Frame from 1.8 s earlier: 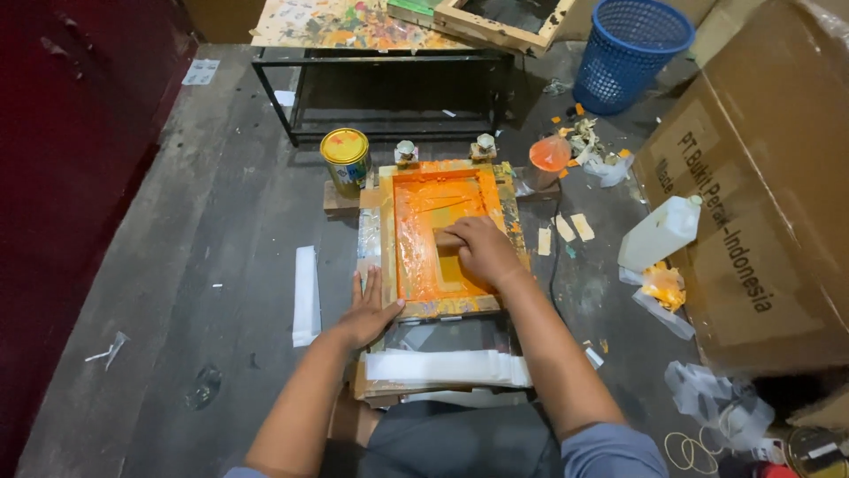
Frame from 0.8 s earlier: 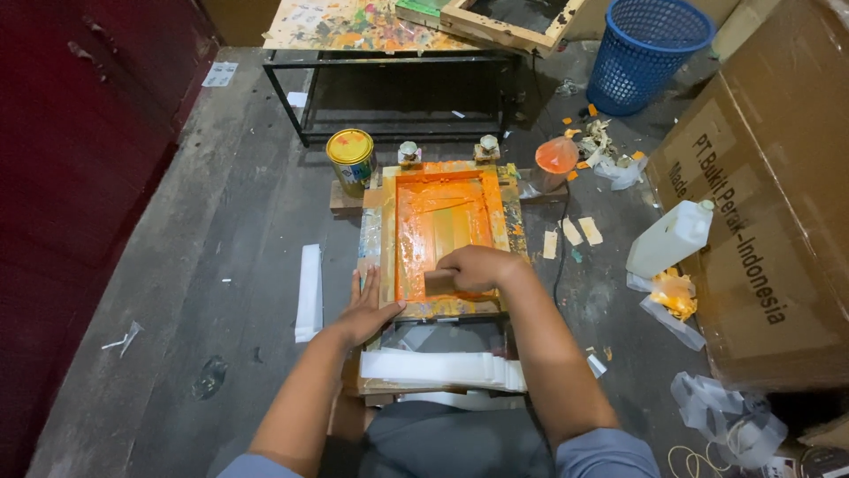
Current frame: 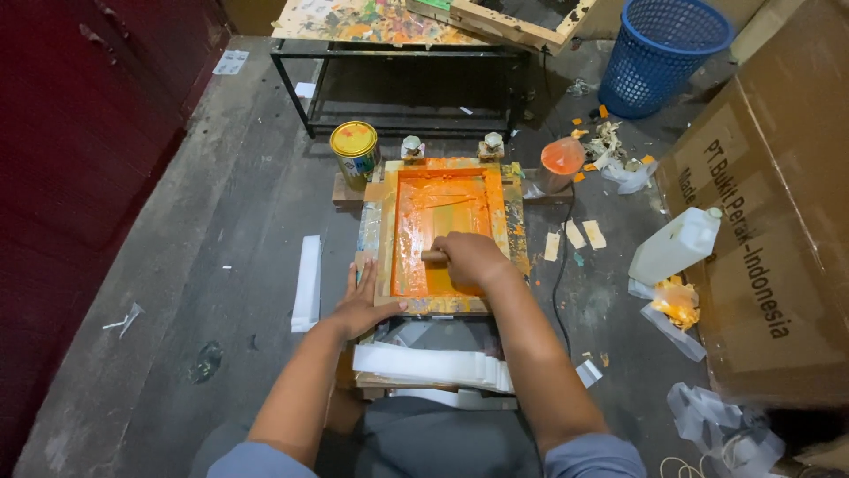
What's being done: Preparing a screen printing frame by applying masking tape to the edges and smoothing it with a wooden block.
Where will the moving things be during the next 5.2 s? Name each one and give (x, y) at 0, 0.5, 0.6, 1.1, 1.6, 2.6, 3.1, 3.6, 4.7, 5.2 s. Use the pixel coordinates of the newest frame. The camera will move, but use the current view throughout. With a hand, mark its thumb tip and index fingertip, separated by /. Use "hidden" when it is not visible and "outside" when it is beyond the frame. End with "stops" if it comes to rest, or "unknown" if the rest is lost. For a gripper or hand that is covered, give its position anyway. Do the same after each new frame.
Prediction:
wooden squeegee block: (444, 256) (436, 242) (446, 217) (445, 247) (438, 273) (438, 287) (443, 228) (443, 264) (447, 251) (440, 254)
right hand: (454, 261)/(434, 254) (449, 243)/(426, 234) (454, 232)/(436, 215) (452, 261)/(438, 246) (450, 282)/(426, 269) (451, 292)/(430, 286) (448, 245)/(433, 227) (451, 279)/(434, 264) (451, 267)/(437, 250) (451, 262)/(431, 248)

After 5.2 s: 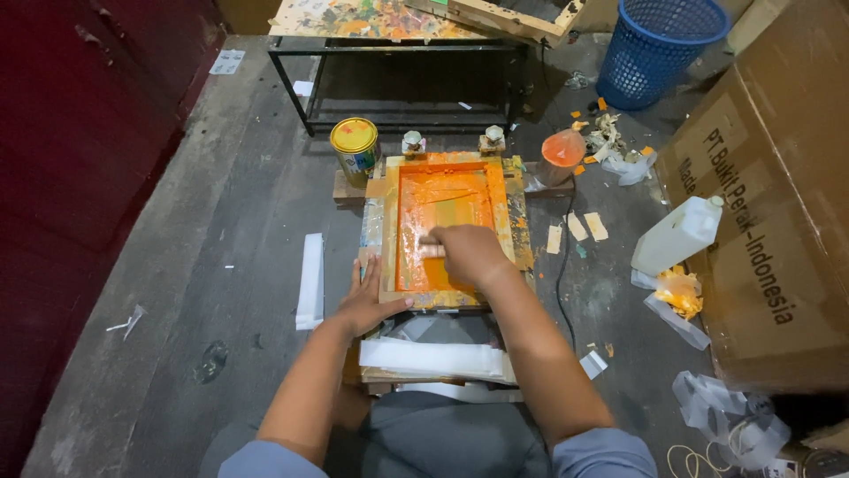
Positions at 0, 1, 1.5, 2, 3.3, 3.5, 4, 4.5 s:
wooden squeegee block: (442, 247) (444, 279) (450, 228) (447, 279) (446, 281) (484, 276) (500, 277) (498, 276)
left hand: (417, 303)/(379, 260) (417, 304)/(379, 259) (415, 303)/(379, 260) (416, 303)/(379, 259) (414, 302)/(378, 258) (414, 302)/(378, 261) (379, 314)/(371, 299) (387, 307)/(377, 289)
right hand: (453, 254)/(433, 241) (455, 285)/(435, 278) (456, 246)/(439, 226) (454, 284)/(440, 273) (452, 290)/(438, 281) (496, 292)/(478, 266) (515, 293)/(490, 268) (485, 312)/(489, 271)

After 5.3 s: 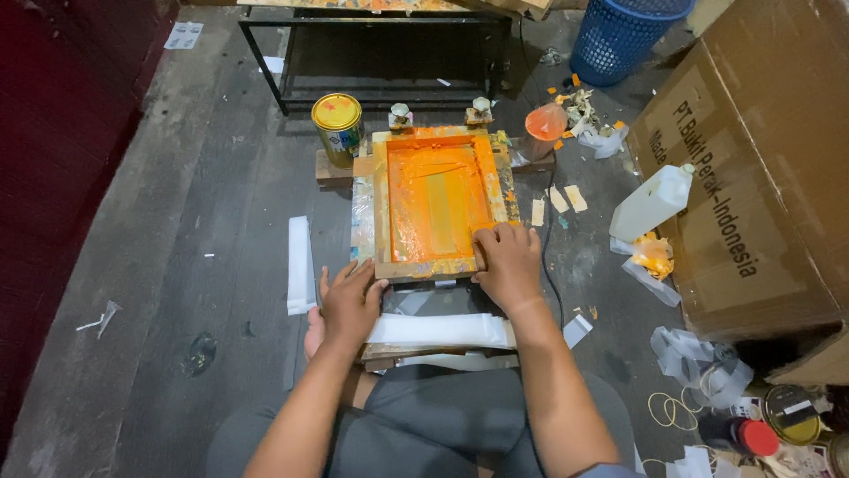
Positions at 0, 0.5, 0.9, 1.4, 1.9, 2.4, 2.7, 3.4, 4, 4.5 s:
wooden squeegee block: (496, 243) (503, 213) (506, 193) (509, 180) (509, 184) (507, 184) (508, 185) (505, 195) (497, 225) (496, 243)
orange-inked screen printing frame: (438, 204) (438, 188) (436, 176) (435, 170) (436, 171) (435, 172) (436, 172) (435, 176) (437, 194) (439, 204)
translucent white plastic strip: hidden (447, 259) (447, 259) (447, 259) (439, 257) (436, 257) (440, 257) (443, 259) (411, 291) (425, 248)
left hand: (384, 280)/(374, 265) (380, 275)/(367, 244) (422, 302)/(423, 285) (445, 309)/(440, 286) (426, 303)/(434, 286) (426, 303)/(432, 292) (426, 306)/(435, 295) (416, 301)/(421, 298) (383, 293)/(388, 287) (375, 283)/(366, 281)
right hand: (478, 280)/(478, 241) (482, 251)/(485, 221) (483, 229)/(490, 199) (481, 217)/(494, 187) (481, 222)/(495, 191) (481, 223)/(493, 193) (480, 224)/(494, 194) (481, 232)/(495, 206) (483, 261)/(481, 221) (477, 284)/(472, 246)

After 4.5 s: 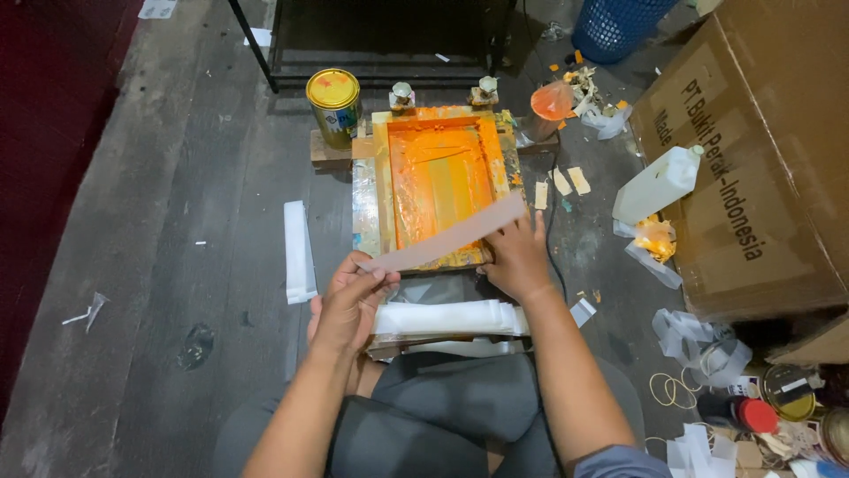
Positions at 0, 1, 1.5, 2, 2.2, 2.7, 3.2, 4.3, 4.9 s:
translucent white plastic strip: (448, 239) (436, 224) (423, 239) (440, 232) (445, 236) (451, 262) (454, 288) (468, 287) (467, 277)
left hand: (382, 272)/(372, 270) (429, 285)/(434, 281) (418, 282)/(427, 276) (428, 290)/(435, 285) (436, 297)/(441, 292) (443, 326)/(448, 324) (446, 354)/(446, 350) (451, 346)/(456, 347) (453, 335)/(455, 343)
right hand: (482, 269)/(477, 231) (424, 261)/(420, 260) (421, 272)/(423, 267) (436, 249)/(434, 249) (444, 244)/(442, 245) (455, 238)/(452, 240) (463, 232)/(460, 235) (483, 222)/(476, 228) (464, 231)/(458, 235)

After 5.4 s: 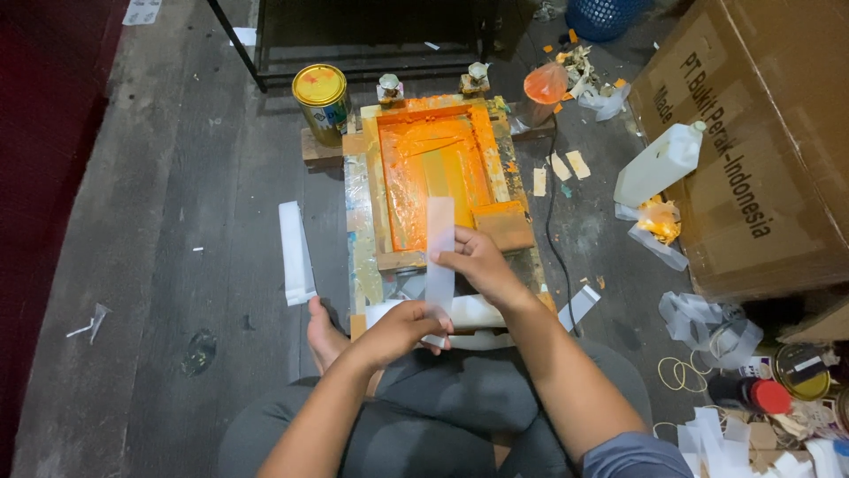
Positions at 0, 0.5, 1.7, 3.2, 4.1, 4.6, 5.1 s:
translucent white plastic strip: (440, 266) (425, 260) (458, 288) (453, 255) (454, 264) (459, 282) (460, 289)
left hand: (449, 322)/(451, 332) (441, 312)/(447, 314) (448, 339)/(451, 337) (433, 308)/(434, 307) (436, 320)/(438, 319) (442, 336)/(443, 334) (442, 343)/(444, 341)
right hand: (432, 259)/(431, 249) (430, 299)/(420, 289) (466, 231)/(466, 229) (456, 290)/(443, 276) (459, 287)/(450, 282) (473, 243)/(469, 237) (478, 237)/(471, 232)

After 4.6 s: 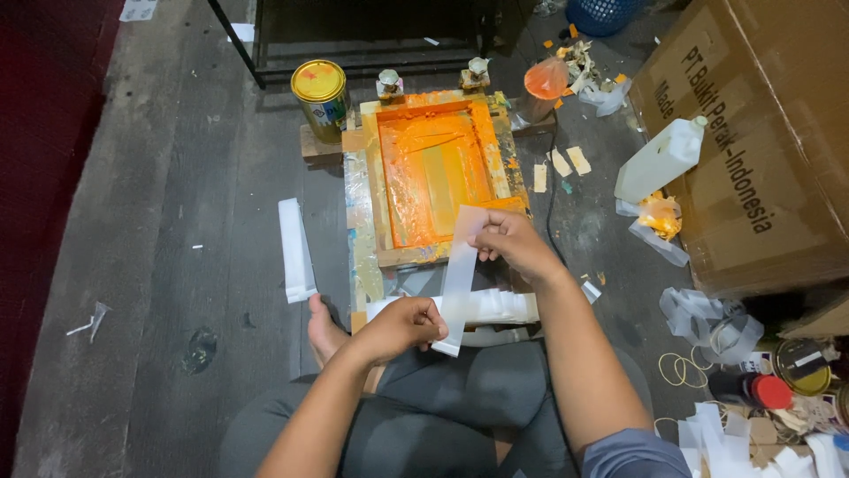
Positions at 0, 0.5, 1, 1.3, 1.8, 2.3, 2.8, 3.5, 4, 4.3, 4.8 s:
translucent white plastic strip: (459, 279) (461, 286) (463, 286) (464, 286) (465, 286) (465, 285) (465, 285) (461, 285) (421, 272) (378, 286) (294, 239)
left hand: (442, 333)/(443, 330) (442, 339)/(444, 338) (443, 340)/(444, 337) (443, 340)/(444, 337) (443, 341)/(444, 339) (443, 339)/(443, 337) (443, 339)/(444, 336) (442, 339)/(442, 336) (394, 317)/(395, 315) (339, 333)/(345, 323) (297, 282)/(292, 273)
right hand: (473, 239)/(469, 234) (478, 233)/(471, 228) (481, 228)/(476, 224) (484, 224)/(480, 220) (485, 223)/(483, 221) (486, 221)/(486, 220) (487, 221)/(486, 219) (481, 218)/(479, 216) (468, 222)/(468, 213) (418, 241)/(421, 224) (303, 205)/(288, 198)

